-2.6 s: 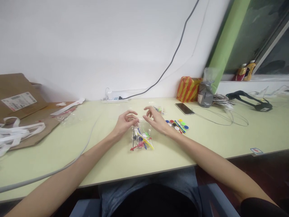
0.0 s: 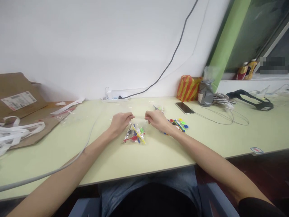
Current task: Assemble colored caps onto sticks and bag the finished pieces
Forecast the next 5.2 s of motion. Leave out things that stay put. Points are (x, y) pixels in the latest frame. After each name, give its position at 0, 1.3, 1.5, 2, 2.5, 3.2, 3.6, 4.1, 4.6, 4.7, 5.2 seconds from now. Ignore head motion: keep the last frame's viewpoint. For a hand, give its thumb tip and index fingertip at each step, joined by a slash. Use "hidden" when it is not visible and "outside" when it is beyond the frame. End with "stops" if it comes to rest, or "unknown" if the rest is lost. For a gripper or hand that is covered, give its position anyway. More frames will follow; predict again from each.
clear plastic bag of colored pieces: (135, 132) (143, 113) (143, 109) stops
green cap: (160, 121) (160, 121) (160, 121) (160, 121) (160, 121) (159, 120) (148, 126) (147, 127) stops
left hand: (133, 116)/(132, 120) (130, 115)/(131, 117) (131, 115)/(131, 118) (128, 118)/(129, 112) (132, 121)/(131, 114) (141, 127)/(142, 118) (143, 128)/(148, 126) (142, 128)/(148, 129) stops
right hand: (147, 117)/(147, 121) (147, 102)/(146, 102) (151, 99)/(150, 99) (157, 102)/(153, 101) (159, 118)/(159, 119) (160, 117)/(160, 119) (153, 122)/(149, 126) (162, 123)/(163, 123) (162, 125)/(164, 126) stops

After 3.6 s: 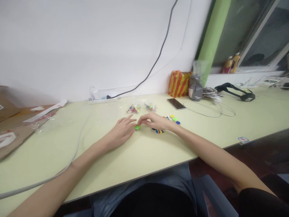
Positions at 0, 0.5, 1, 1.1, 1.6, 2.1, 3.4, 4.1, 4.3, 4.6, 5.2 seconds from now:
green stick: hidden hidden hidden hidden hidden (147, 113) (136, 123) (137, 126) stops
left hand: (134, 130)/(140, 127) (133, 130)/(140, 129) (133, 130)/(140, 129) (133, 130)/(140, 129) (133, 130)/(140, 130) (136, 129)/(138, 126) (132, 121)/(127, 127) (133, 125)/(128, 130) (133, 127)/(128, 131) (132, 128)/(127, 131) (132, 125)/(128, 130)
right hand: (144, 122)/(140, 127) (154, 122)/(155, 122) (154, 125)/(156, 125) (155, 125)/(156, 125) (155, 124)/(156, 124) (148, 113)/(148, 115) (141, 122)/(141, 118) (143, 126)/(142, 123) (143, 126)/(142, 125) (143, 126)/(141, 126) (143, 125)/(140, 124)

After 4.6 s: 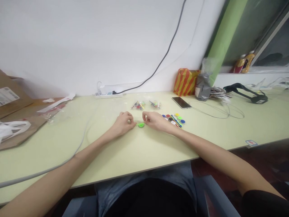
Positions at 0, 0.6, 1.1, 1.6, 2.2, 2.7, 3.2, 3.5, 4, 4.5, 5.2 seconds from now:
green cap: (141, 125) (141, 125) (141, 116) (133, 118) hidden hidden (134, 119) stops
green stick: (140, 122) (140, 122) (140, 115) (135, 117) hidden hidden hidden hidden hidden hidden hidden
red cap: (156, 121) (156, 121) (156, 121) (156, 121) (156, 121) (146, 126) (140, 128) stops
red stick: hidden hidden hidden hidden hidden hidden hidden hidden (160, 121) (157, 114) (145, 118)
left hand: (136, 124)/(131, 126) (137, 121)/(133, 126) (136, 114)/(132, 120) (129, 115)/(127, 119) (139, 123)/(144, 122) (138, 126)/(147, 127) (136, 124)/(140, 129) (136, 123)/(139, 129) (136, 124)/(139, 129) (136, 123)/(143, 123) (139, 121)/(140, 124)
right hand: (147, 122)/(145, 122) (147, 122)/(145, 120) (146, 115)/(146, 114) (154, 115)/(152, 115) (153, 117)/(150, 118) (162, 121)/(162, 122) (163, 120)/(163, 121) (163, 120)/(162, 121) (163, 122)/(162, 123) (158, 113)/(157, 114) (145, 117)/(144, 120)

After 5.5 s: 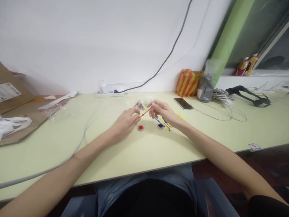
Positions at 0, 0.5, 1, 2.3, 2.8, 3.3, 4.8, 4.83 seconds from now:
red cap: (141, 128) (141, 128) (141, 128) (141, 128) (141, 128) (141, 128) (136, 120) (136, 121)
red stick: (145, 113) (139, 114) (142, 116) (141, 126) (141, 126) (142, 127) (138, 118) (138, 118)
left hand: (140, 119)/(141, 123) (136, 113)/(132, 120) (139, 116)/(130, 124) (139, 124)/(127, 133) (140, 125)/(127, 133) (140, 126)/(127, 133) (136, 121)/(127, 129) (135, 120)/(127, 129)
right hand: (152, 105)/(149, 110) (148, 115)/(149, 114) (146, 114)/(153, 120) (145, 126)/(155, 128) (145, 126)/(155, 128) (147, 127)/(156, 129) (159, 108)/(156, 106) (161, 106)/(158, 104)

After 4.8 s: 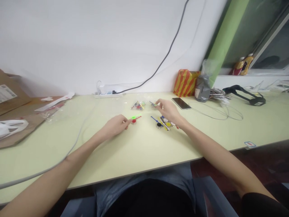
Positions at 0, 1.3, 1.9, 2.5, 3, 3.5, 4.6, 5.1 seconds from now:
black cap: (159, 125) (159, 125) (159, 125) (159, 125) (158, 125) (146, 129) (142, 130) (141, 130)
black stick: hidden hidden hidden hidden hidden hidden (157, 116) (142, 119)
left hand: (133, 121)/(125, 130) (127, 116)/(121, 123) (135, 123)/(127, 130) (137, 128)/(138, 131) (138, 129)/(139, 131) (138, 128)/(143, 125) (141, 129)/(144, 127) (142, 127)/(136, 130)
right hand: (159, 106)/(156, 105) (177, 103)/(181, 98) (190, 102)/(189, 98) (160, 121)/(158, 118) (158, 125)/(158, 125) (159, 121)/(158, 122) (160, 112)/(158, 114) (145, 121)/(144, 122)

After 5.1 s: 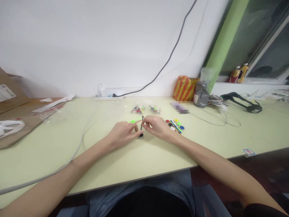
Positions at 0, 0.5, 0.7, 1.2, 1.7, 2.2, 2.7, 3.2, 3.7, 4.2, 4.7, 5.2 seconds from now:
black stick: (142, 123) (142, 120) (142, 123) (140, 130) stops
left hand: (142, 131)/(135, 134) (138, 127)/(136, 132) (137, 126)/(135, 131) (140, 132)/(136, 137) stops
right hand: (145, 125)/(144, 127) (145, 119)/(142, 115) (145, 119)/(147, 124) (142, 130)/(142, 134) (142, 131)/(142, 134) (143, 131)/(142, 132) (146, 131)/(146, 133) (145, 133)/(142, 134) (145, 132)/(143, 134) (144, 132)/(145, 136) (144, 133)/(144, 136) (146, 134)/(144, 137)

